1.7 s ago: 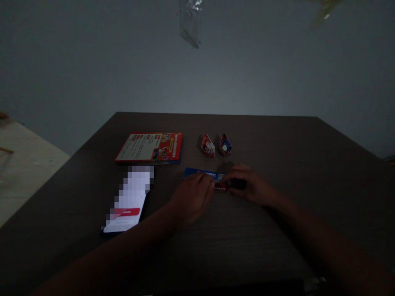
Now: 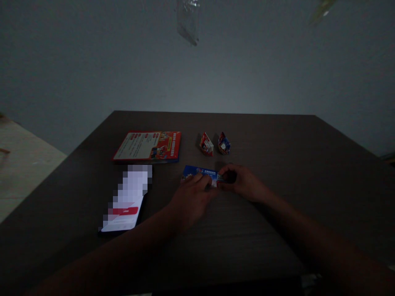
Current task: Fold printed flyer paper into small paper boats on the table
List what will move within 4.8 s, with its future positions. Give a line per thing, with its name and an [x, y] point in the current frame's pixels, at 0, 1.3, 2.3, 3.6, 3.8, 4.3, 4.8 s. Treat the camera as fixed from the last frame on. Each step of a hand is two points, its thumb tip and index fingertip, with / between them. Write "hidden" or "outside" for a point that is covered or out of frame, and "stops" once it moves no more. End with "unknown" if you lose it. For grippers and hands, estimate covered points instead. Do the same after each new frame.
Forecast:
folded blue and red printed flyer: [206, 177] [205, 176] [206, 177] [213, 182] [209, 183] [207, 183] [212, 184]
left hand: [208, 196]/[220, 191] [208, 197]/[216, 195] [207, 198]/[215, 196] [207, 194]/[217, 184] [192, 183]/[202, 175] [189, 185]/[196, 181] [201, 192]/[204, 192]
right hand: [219, 185]/[219, 177] [218, 188]/[219, 175] [223, 184]/[223, 173] [232, 179]/[229, 175] [226, 187]/[224, 179] [218, 205]/[209, 183] [228, 202]/[214, 187]

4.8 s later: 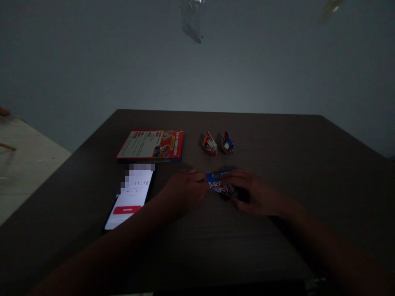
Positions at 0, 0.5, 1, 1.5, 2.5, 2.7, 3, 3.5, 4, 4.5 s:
left hand: [205, 191]/[207, 191] [206, 192]/[207, 193] [207, 189]/[209, 192] [205, 189]/[205, 184] [217, 199]/[222, 189] [218, 200]/[223, 189] [220, 201]/[224, 187] [217, 197]/[216, 180] [217, 194]/[213, 180] [206, 183]/[206, 179]
right hand: [232, 202]/[218, 186] [220, 202]/[212, 198] [220, 202]/[215, 200] [221, 201]/[211, 195] [225, 190]/[214, 182] [225, 190]/[214, 182] [225, 190]/[215, 183] [225, 191]/[217, 186] [225, 193]/[218, 188] [221, 201]/[213, 196]

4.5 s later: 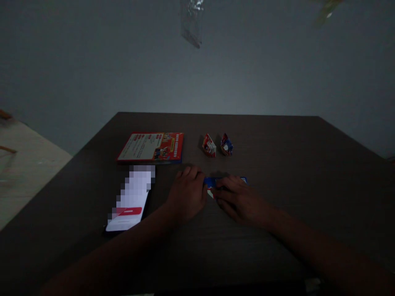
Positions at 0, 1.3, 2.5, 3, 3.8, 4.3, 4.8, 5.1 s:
folded blue and red printed flyer: [213, 185] [221, 187] [222, 186] [228, 206] [228, 199] [222, 194] [223, 192] [223, 190]
left hand: [206, 186]/[206, 181] [207, 190]/[212, 188] [218, 190]/[223, 177] [219, 198]/[225, 193] [222, 205]/[222, 184] [222, 209]/[215, 187] [223, 208]/[214, 198] [215, 203]/[214, 198]
right hand: [221, 203]/[212, 198] [244, 190]/[233, 185] [233, 202]/[223, 195] [236, 198]/[229, 200] [241, 208]/[239, 191] [239, 210]/[232, 194] [236, 209]/[229, 197] [237, 202]/[232, 202]

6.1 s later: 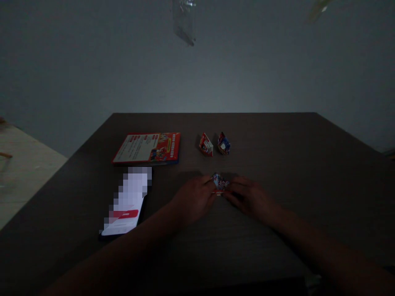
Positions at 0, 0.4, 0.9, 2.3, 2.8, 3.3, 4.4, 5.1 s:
left hand: [216, 195]/[218, 191] [217, 193]/[216, 195] [216, 192]/[215, 193] [208, 192]/[209, 185] [209, 192]/[209, 189] [215, 192]/[207, 189] [207, 192]/[209, 183] [204, 192]/[207, 184]
right hand: [226, 195]/[224, 195] [223, 194]/[222, 189] [223, 191]/[222, 181] [228, 188]/[226, 172] [230, 190]/[229, 178] [231, 189]/[229, 178] [229, 190]/[228, 174] [230, 190]/[229, 174]

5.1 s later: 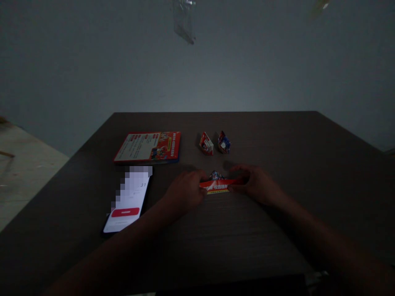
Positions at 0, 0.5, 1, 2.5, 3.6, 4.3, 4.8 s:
folded blue and red printed flyer: [215, 183] [216, 185] [215, 184] [220, 180] [219, 180] [219, 180] [222, 177]
left hand: [204, 190]/[208, 182] [195, 190]/[196, 186] [202, 191]/[197, 190] [206, 187]/[208, 185] [206, 186]/[208, 181] [205, 185]/[209, 180] [210, 186]/[214, 177]
right hand: [231, 188]/[229, 172] [235, 187]/[232, 171] [234, 187]/[234, 173] [235, 184]/[232, 175] [235, 185]/[232, 176] [234, 184]/[231, 173] [225, 183]/[223, 168]

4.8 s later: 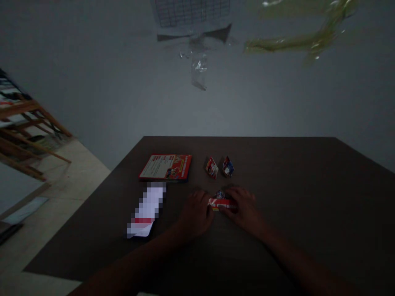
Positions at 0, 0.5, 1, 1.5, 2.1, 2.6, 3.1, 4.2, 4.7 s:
folded blue and red printed flyer: [220, 201] [218, 200] [217, 199] [217, 200] [211, 198] [213, 206] [210, 207] [212, 201] [213, 201]
left hand: [210, 208]/[214, 200] [211, 209]/[214, 201] [209, 204]/[212, 199] [210, 201]/[211, 198] [207, 200]/[208, 198] [206, 210]/[210, 212] [207, 207]/[210, 207] [208, 199]/[208, 197] [209, 196]/[208, 194]
right hand: [222, 207]/[223, 193] [218, 206]/[219, 191] [215, 207]/[218, 190] [213, 205]/[217, 189] [216, 201]/[217, 198] [220, 218]/[217, 214] [214, 213]/[211, 211] [214, 208]/[208, 198] [215, 208]/[209, 197]

